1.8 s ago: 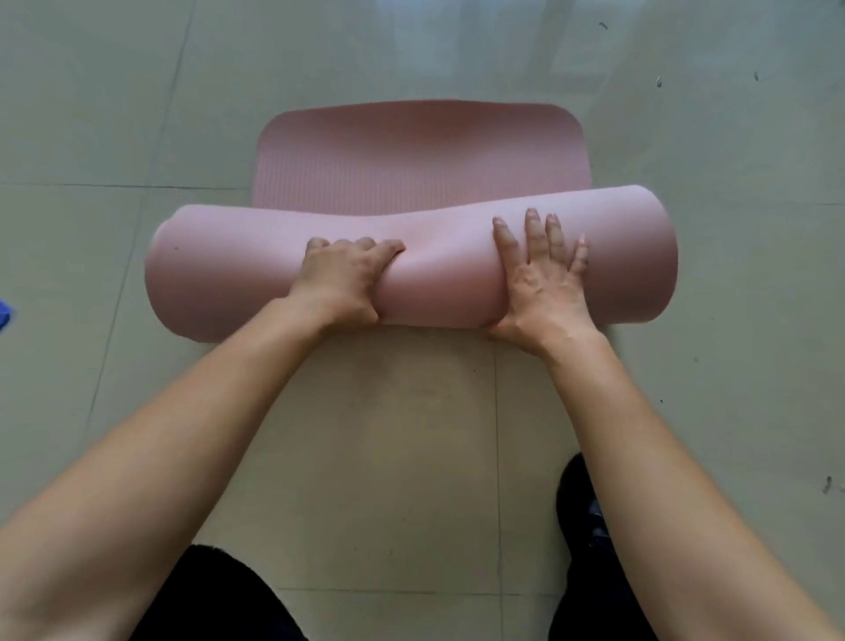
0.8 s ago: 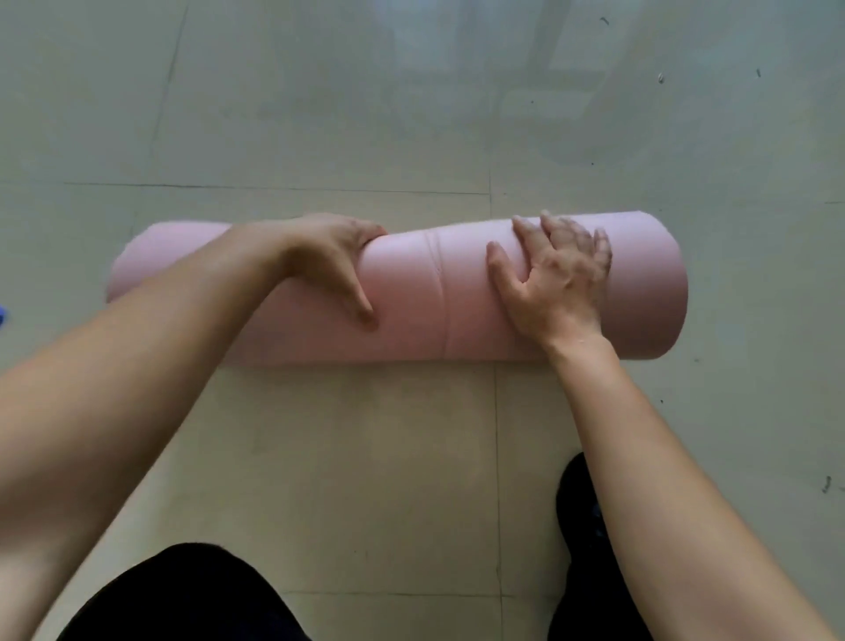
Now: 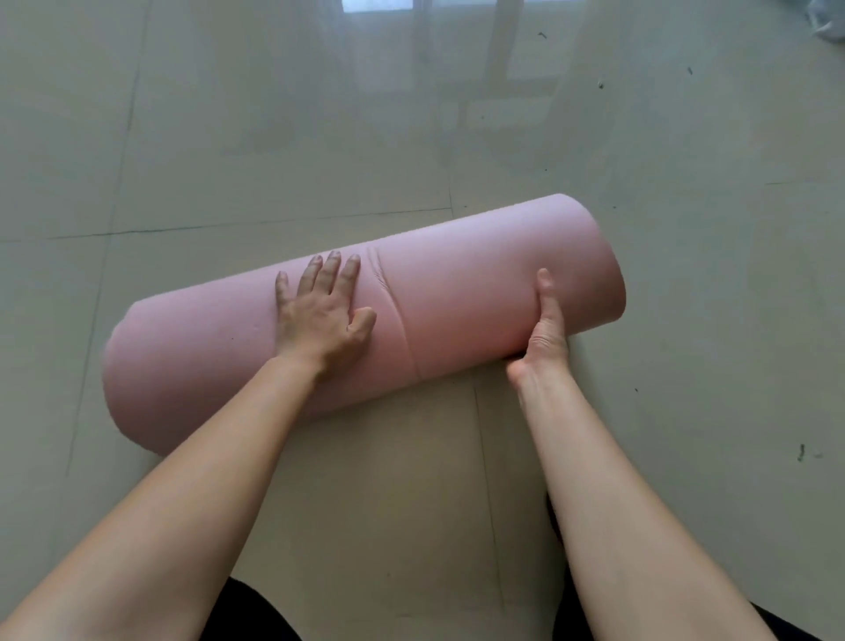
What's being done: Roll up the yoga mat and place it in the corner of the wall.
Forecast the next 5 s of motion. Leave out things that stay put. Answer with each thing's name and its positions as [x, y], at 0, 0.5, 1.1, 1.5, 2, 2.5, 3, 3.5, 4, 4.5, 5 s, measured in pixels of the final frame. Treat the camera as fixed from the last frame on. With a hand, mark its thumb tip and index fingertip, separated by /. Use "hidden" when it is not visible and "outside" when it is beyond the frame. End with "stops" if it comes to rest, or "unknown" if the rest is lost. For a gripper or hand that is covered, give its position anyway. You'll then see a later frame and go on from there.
pink yoga mat: [370, 321] outside outside outside [335, 348] [309, 68] [356, 233] hidden hidden hidden hidden
left hand: [365, 310]/[353, 258] outside unknown
right hand: [533, 266]/[533, 291] outside unknown

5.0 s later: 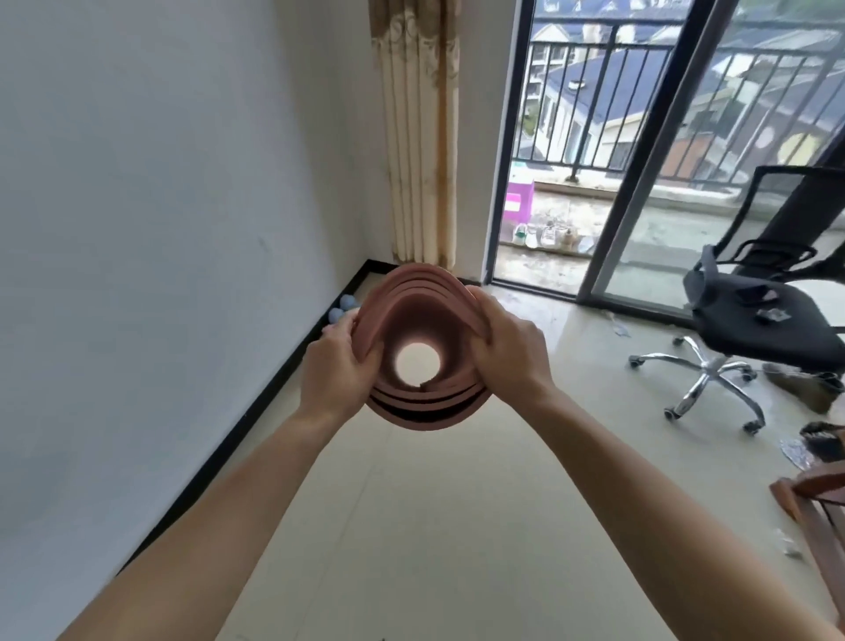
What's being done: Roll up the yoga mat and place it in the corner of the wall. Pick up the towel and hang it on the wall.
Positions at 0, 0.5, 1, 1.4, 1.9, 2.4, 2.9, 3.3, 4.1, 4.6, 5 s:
pink yoga mat: [422, 348] [404, 206] [401, 171] [375, 171] [368, 201] [357, 215] [365, 220] [365, 220] hidden hidden hidden
left hand: [384, 339]/[369, 312] [377, 185]/[375, 176] [385, 150]/[384, 151] [359, 155]/[358, 150] [350, 185]/[346, 186] [351, 205]/[343, 208] [335, 168]/[326, 168] [317, 104]/[299, 92] [383, 138]/[372, 120] [344, 270]/[328, 277] [67, 575]/outside
right hand: [477, 325]/[467, 283] [430, 186]/[425, 166] [418, 147]/[418, 141] [388, 146]/[387, 145] [377, 178]/[375, 179] [369, 203]/[367, 198] [360, 161]/[357, 159] [327, 93]/[319, 80] [327, 139]/[297, 108] [268, 279]/[208, 257] outside

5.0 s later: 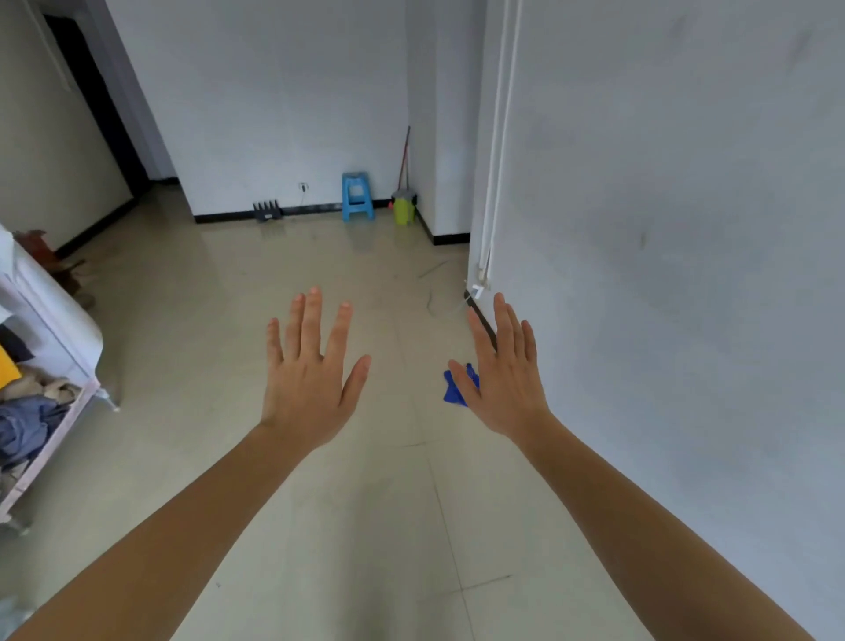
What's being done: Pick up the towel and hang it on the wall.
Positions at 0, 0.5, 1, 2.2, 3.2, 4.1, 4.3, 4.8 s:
blue towel: [458, 386] [458, 386] [458, 386] [458, 386] [462, 339] [495, 238] [502, 227] [471, 262]
left hand: [362, 358]/[339, 307] [376, 238]/[367, 215] [431, 233]/[428, 220] [457, 343]/[463, 343] [467, 325]/[468, 330] [501, 189]/[495, 195] [503, 187]/[500, 193] [499, 229]/[505, 228]
right hand: [456, 363]/[474, 311] [437, 252]/[449, 225] [474, 252]/[487, 234] [475, 357]/[480, 359] [462, 354]/[478, 349] [505, 250]/[510, 253] [507, 238]/[504, 241] [497, 227]/[498, 234]

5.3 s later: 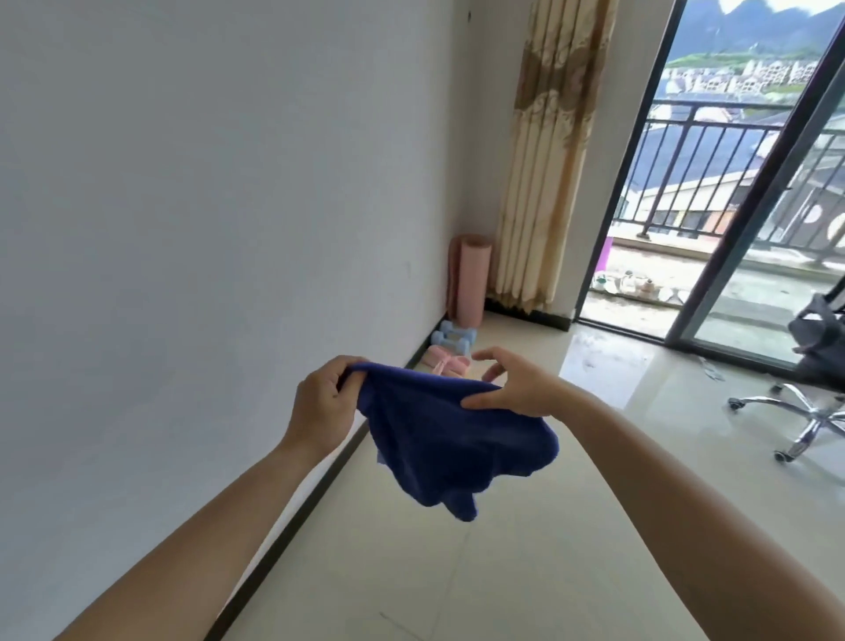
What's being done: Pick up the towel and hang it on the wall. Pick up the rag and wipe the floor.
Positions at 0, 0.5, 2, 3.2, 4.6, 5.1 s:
blue towel: [442, 430] [431, 295] [501, 146] [465, 90] hidden hidden
left hand: [357, 371]/[378, 372] [470, 216]/[461, 236] [509, 108]/[509, 110] [471, 28]/[468, 30] [538, 126]/[538, 113] [673, 157]/[699, 144]
right hand: [462, 400]/[469, 359] [465, 280]/[468, 278] [511, 122]/[507, 123] [477, 36]/[473, 35] [498, 137]/[488, 118] [596, 163]/[586, 143]

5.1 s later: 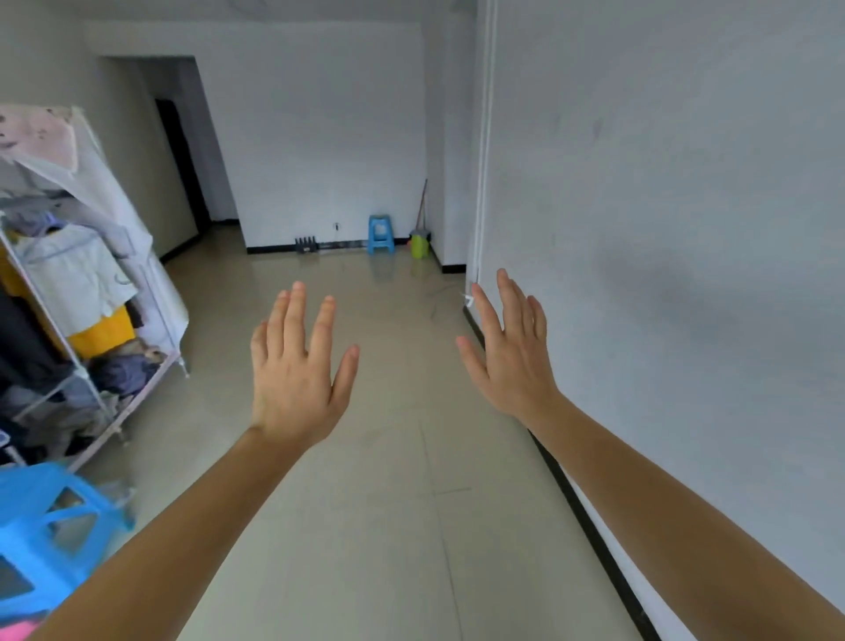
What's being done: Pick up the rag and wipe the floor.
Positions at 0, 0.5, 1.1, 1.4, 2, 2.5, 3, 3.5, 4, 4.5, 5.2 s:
left hand: [347, 344]/[321, 304] [351, 267]/[338, 250] [286, 224]/[277, 212] [303, 210]/[297, 199] [312, 192]/[307, 184] [328, 182]/[324, 176] [340, 181]/[336, 175] [339, 173]/[336, 168] [350, 169]/[347, 165] [349, 172]/[347, 170] [363, 182]/[363, 181]
right hand: [464, 333]/[479, 289] [409, 276]/[419, 255] [328, 228]/[334, 214] [337, 213]/[344, 201] [338, 199]/[343, 190] [346, 187]/[351, 180] [360, 184]/[365, 180] [355, 179]/[357, 174] [362, 177]/[366, 171] [361, 175]/[364, 171] [373, 185]/[378, 183]

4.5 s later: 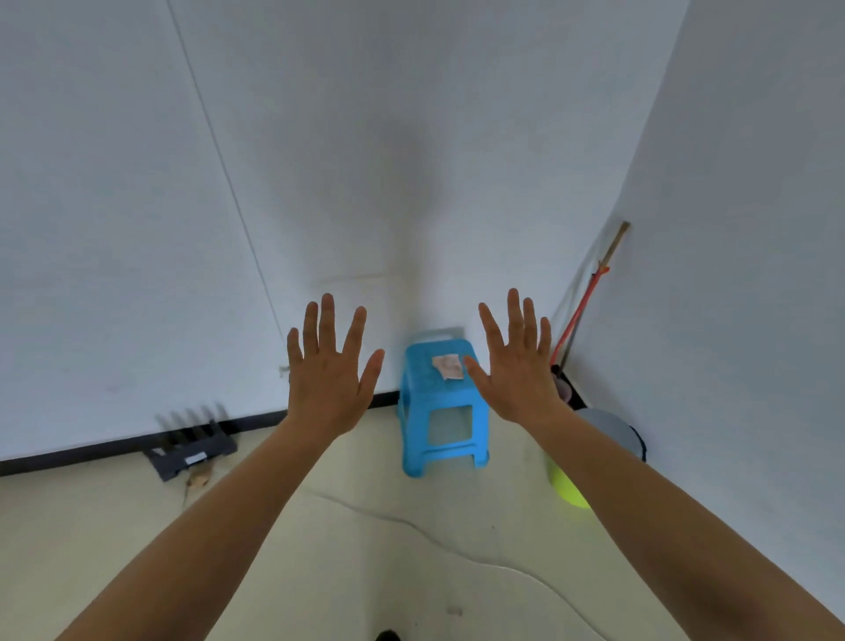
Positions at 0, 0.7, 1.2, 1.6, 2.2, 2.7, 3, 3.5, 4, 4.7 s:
small grayish rag: [448, 366] [448, 366] [448, 366] [442, 364] [467, 309] [536, 361] [547, 612] hidden hidden hidden
left hand: [375, 353]/[355, 312] [418, 270]/[411, 254] [422, 333]/[419, 330] [417, 375]/[419, 366] [428, 299]/[435, 291] [497, 289]/[516, 282] [534, 438]/[586, 424] unknown
right hand: [468, 357]/[489, 309] [470, 289]/[487, 271] [456, 348]/[464, 333] [444, 373]/[447, 373] [471, 313]/[474, 312] [528, 371]/[543, 367] outside unknown

